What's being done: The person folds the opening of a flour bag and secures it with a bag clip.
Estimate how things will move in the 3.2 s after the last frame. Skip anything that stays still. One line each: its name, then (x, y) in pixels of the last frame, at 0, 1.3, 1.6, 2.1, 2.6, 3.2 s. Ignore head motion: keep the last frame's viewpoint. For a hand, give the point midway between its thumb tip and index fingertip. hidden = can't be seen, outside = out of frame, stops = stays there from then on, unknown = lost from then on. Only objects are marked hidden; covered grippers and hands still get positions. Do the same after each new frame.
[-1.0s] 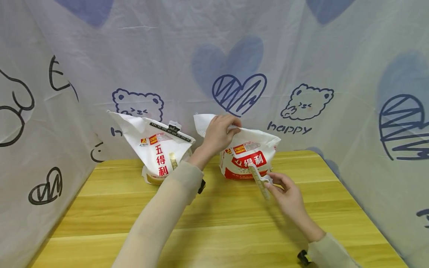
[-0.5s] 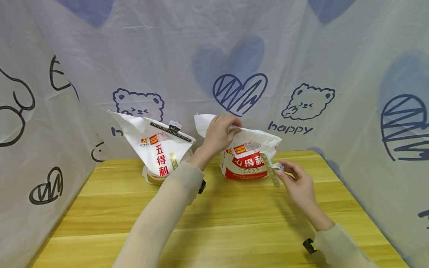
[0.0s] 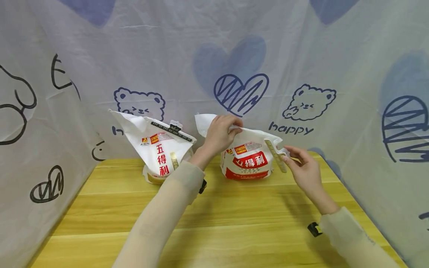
white and gold bag clip: (277, 155) (272, 133) (268, 129) (263, 130) (262, 132) hidden
right hand: (278, 151) (275, 130) (272, 126) (266, 127) (264, 130) unknown

